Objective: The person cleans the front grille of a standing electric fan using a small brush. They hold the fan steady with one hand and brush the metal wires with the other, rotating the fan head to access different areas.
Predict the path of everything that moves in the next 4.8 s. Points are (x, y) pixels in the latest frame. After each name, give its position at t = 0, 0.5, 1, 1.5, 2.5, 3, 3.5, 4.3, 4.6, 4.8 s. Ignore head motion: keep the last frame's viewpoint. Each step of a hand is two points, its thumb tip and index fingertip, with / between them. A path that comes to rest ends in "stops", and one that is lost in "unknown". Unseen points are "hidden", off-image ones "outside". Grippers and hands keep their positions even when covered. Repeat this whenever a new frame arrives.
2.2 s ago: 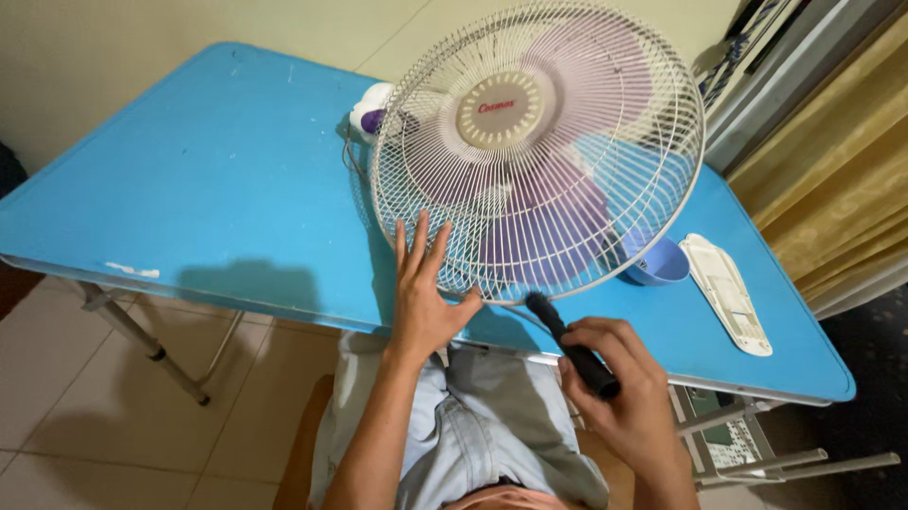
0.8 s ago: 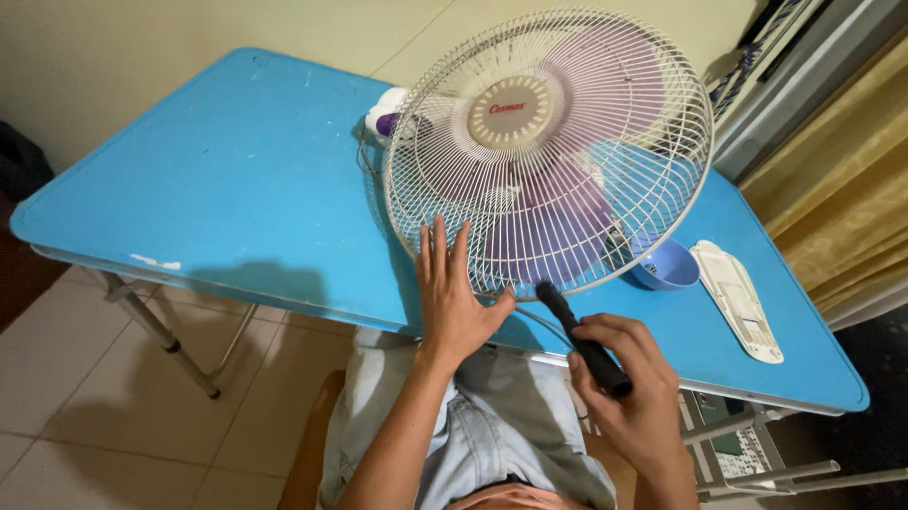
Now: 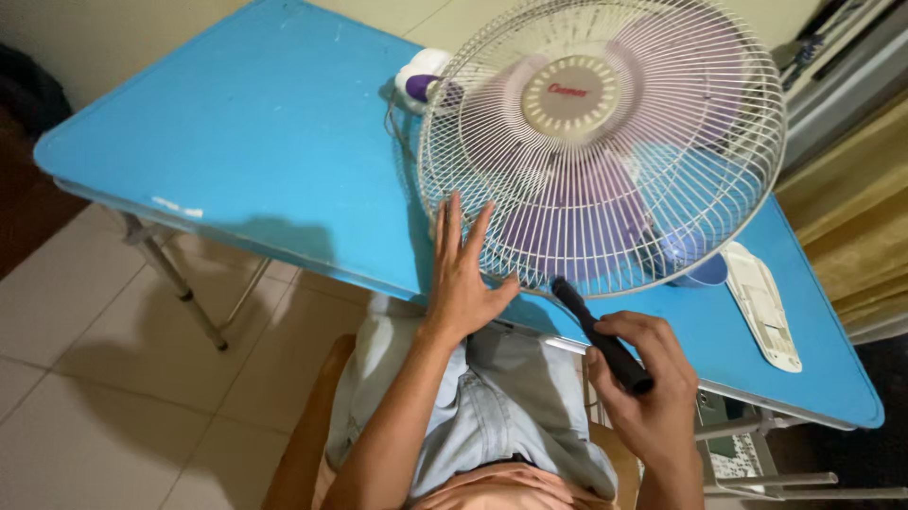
left hand: (511, 276)/(486, 201) (506, 275)/(479, 205) (505, 276)/(477, 207) (505, 274)/(480, 205) (515, 280)/(481, 204) (513, 281)/(480, 205) (513, 279)/(481, 204) (538, 287)/(490, 203) (530, 286)/(489, 204) (527, 290)/(490, 208)

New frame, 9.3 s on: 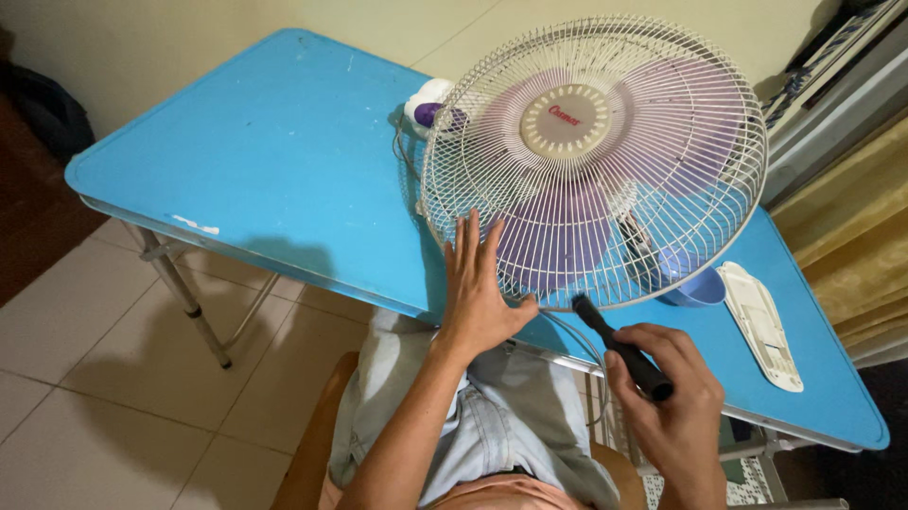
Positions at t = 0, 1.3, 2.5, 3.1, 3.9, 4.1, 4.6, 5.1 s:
small black brush: (621, 348) (618, 353) (622, 351) (633, 344) (638, 337) (643, 344) (646, 339) (637, 345)
left hand: (529, 296)/(494, 218) (521, 293)/(492, 214) (550, 299)/(509, 218) (534, 294)/(501, 215) (528, 294)/(497, 213) (542, 301)/(510, 220) (566, 293)/(525, 220) (549, 293)/(519, 219)
right hand: (609, 353)/(625, 332) (605, 360)/(617, 338) (610, 358)/(626, 336) (621, 354)/(640, 333) (630, 344)/(650, 326) (634, 347)/(653, 328) (639, 343)/(657, 325) (630, 349)/(648, 328)

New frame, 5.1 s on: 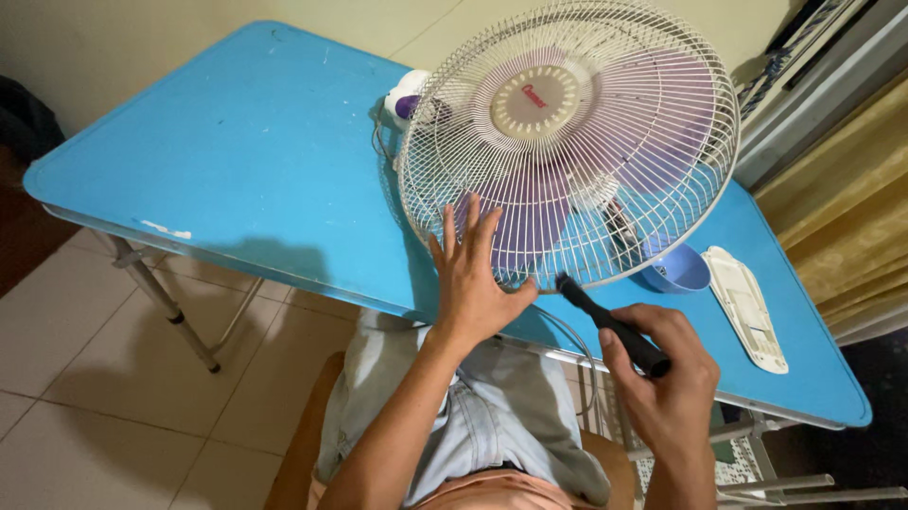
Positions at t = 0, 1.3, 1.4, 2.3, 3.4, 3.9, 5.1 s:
small black brush: (613, 326) (618, 323) (623, 311) (629, 311) (620, 321) (618, 315) (620, 295)
left hand: (528, 280)/(494, 207) (542, 283)/(497, 208) (541, 283)/(498, 208) (538, 282)/(499, 212) (515, 281)/(485, 208) (510, 281)/(482, 209) (543, 284)/(501, 215)
right hand: (606, 330)/(623, 309) (613, 328)/(628, 306) (619, 322)/(635, 301) (624, 321)/(641, 303) (616, 326)/(630, 312) (614, 320)/(630, 306) (606, 310)/(626, 289)

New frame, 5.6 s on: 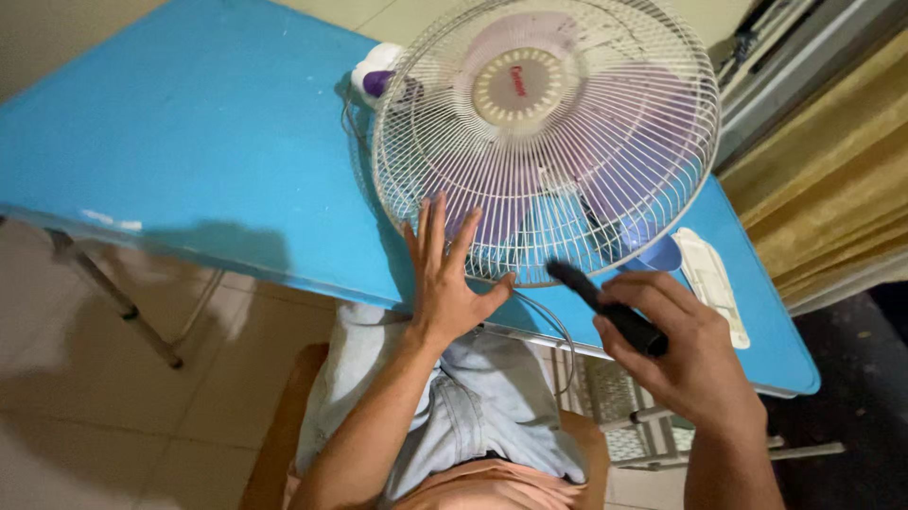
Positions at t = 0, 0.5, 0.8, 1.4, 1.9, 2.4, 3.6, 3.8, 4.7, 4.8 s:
electric fan with white wire grille: (539, 132) (533, 123) (519, 124) (512, 125) (512, 117) (515, 122) (515, 131) (515, 123) (522, 128) (522, 128)
small black brush: (607, 307) (601, 310) (601, 296) (599, 300) (607, 284) (613, 286) (609, 293) (607, 298) (617, 290) (613, 288)
left hand: (513, 274)/(477, 207) (501, 268)/(482, 219) (489, 259)/(481, 217) (508, 266)/(474, 210) stops
right hand: (597, 327)/(607, 296) (596, 336)/(596, 303) (596, 321)/(594, 288) (595, 323)/(594, 292) (605, 315)/(605, 277) (608, 312)/(609, 279) (604, 318)/(604, 283) (602, 320)/(601, 287) (615, 313)/(616, 276) (607, 314)/(610, 278)

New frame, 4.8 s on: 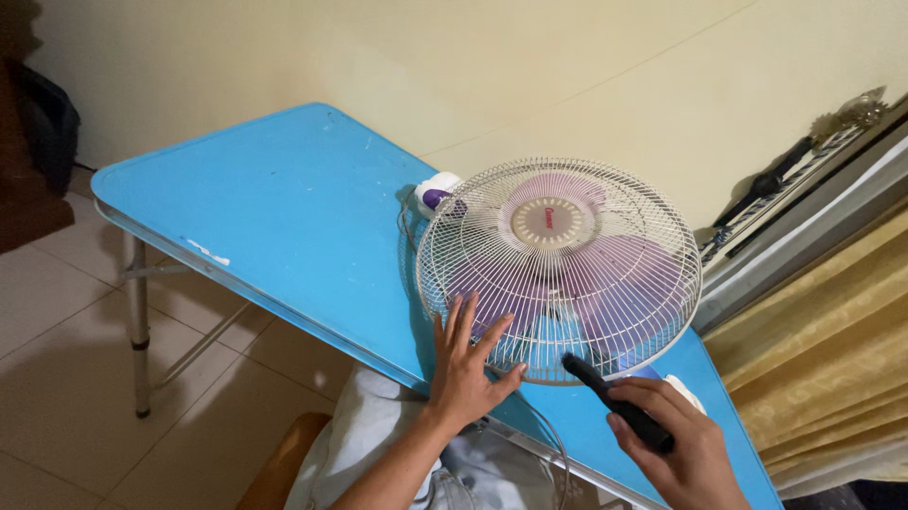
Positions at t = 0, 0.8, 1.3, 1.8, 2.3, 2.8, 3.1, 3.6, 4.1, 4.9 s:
left hand: (522, 367)/(508, 314) (519, 367)/(507, 315) (501, 361)/(497, 314) (507, 362)/(490, 308) (518, 375)/(486, 303) (515, 371)/(483, 301) (511, 369)/(481, 302) (507, 365)/(482, 307) (503, 364)/(486, 319) (525, 369)/(491, 311)

